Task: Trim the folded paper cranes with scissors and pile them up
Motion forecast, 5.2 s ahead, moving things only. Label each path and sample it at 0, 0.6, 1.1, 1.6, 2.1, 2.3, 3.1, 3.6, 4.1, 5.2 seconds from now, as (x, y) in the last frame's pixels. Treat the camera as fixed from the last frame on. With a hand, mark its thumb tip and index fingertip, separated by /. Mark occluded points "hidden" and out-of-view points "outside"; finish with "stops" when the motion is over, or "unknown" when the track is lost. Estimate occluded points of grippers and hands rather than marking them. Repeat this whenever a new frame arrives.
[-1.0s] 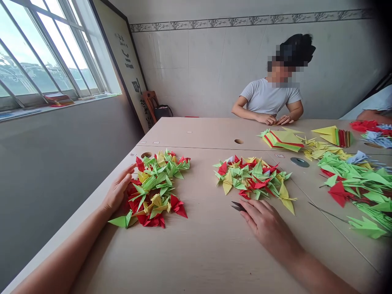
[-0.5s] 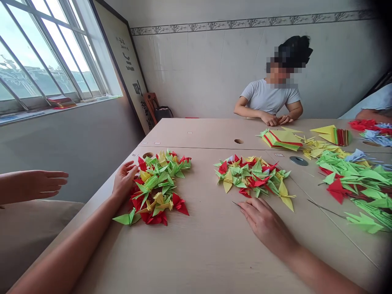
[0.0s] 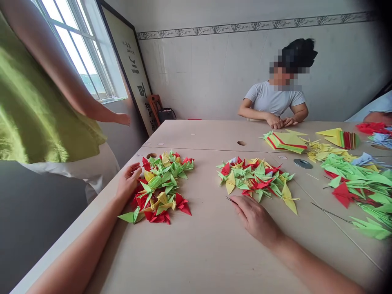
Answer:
small black scissors: (232, 199) (234, 203) (234, 203) (235, 202) (247, 196) (243, 200) (244, 205) (235, 203) stops
red paper crane: (183, 204) (183, 204) (195, 201) (208, 198) (221, 194) (222, 200) (219, 197) (221, 200) stops
left hand: (143, 168)/(142, 165) (149, 167)/(151, 164) (191, 205)/(194, 211) (187, 200)/(195, 204) (221, 186)/(217, 184) (222, 192)/(218, 191) (228, 197)/(224, 192) (229, 200)/(227, 197) stops
right hand: (237, 205)/(228, 198) (235, 205)/(228, 196) (235, 205)/(227, 195) (236, 204)/(227, 195) (239, 190)/(234, 193) (233, 198)/(231, 194) (237, 205)/(231, 196) (235, 207)/(227, 198) (235, 206)/(227, 200) (236, 207)/(228, 204)

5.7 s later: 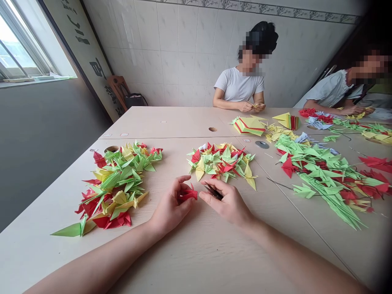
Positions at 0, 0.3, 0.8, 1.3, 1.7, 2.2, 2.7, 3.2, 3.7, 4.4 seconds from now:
small black scissors: (213, 192) (209, 199) (215, 196) (208, 195) (205, 196) (204, 196) (208, 194) (225, 183) (234, 172) (221, 187)
red paper crane: (189, 194) (191, 198) (196, 193) (192, 190) (192, 190) (191, 191) (193, 190) (209, 178) (218, 170) (223, 169)
left hand: (194, 198)/(191, 178) (197, 203)/(197, 182) (198, 199)/(199, 192) (194, 194)/(194, 190) (195, 196)/(196, 194) (196, 197)/(197, 195) (193, 195)/(193, 192) (193, 197)/(196, 192) (194, 204)/(198, 199) (124, 153)/(126, 144)
right hand: (201, 193)/(199, 184) (200, 199)/(197, 199) (205, 194)/(202, 191) (203, 198)/(198, 188) (202, 197)/(198, 194) (202, 196)/(199, 195) (202, 197)/(199, 188) (215, 181)/(214, 182) (224, 168)/(223, 165) (213, 184)/(208, 183)

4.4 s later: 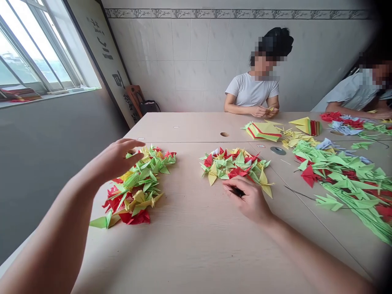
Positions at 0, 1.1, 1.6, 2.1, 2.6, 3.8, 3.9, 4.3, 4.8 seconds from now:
small black scissors: (236, 191) (235, 193) (231, 195) (223, 204) (212, 203) hidden hidden (149, 206) (169, 208)
red paper crane: hidden hidden (122, 163) (113, 150) (117, 156) (134, 143) (129, 144) (138, 144) (132, 132)
pile of colourful paper cranes: (136, 187) (136, 187) (136, 187) (136, 187) (136, 187) (136, 187) (136, 187) (155, 165) (162, 159)
right hand: (228, 189)/(223, 187) (227, 189)/(222, 190) (226, 192)/(219, 193) (220, 204)/(214, 204) (213, 201)/(206, 201) (136, 269)/(136, 250) (128, 269)/(125, 255) (147, 206)/(149, 200) (167, 204)/(165, 202)

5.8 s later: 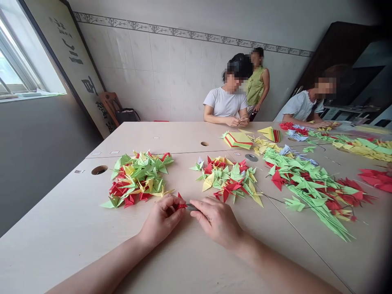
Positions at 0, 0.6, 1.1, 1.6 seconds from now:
small black scissors: (192, 207) (189, 210) (190, 210) (199, 205)
red paper crane: (181, 203) (181, 206) (181, 206) (186, 213)
right hand: (194, 211)/(188, 203) (194, 213)/(187, 208) (193, 213)/(187, 210) (201, 207)/(197, 203)

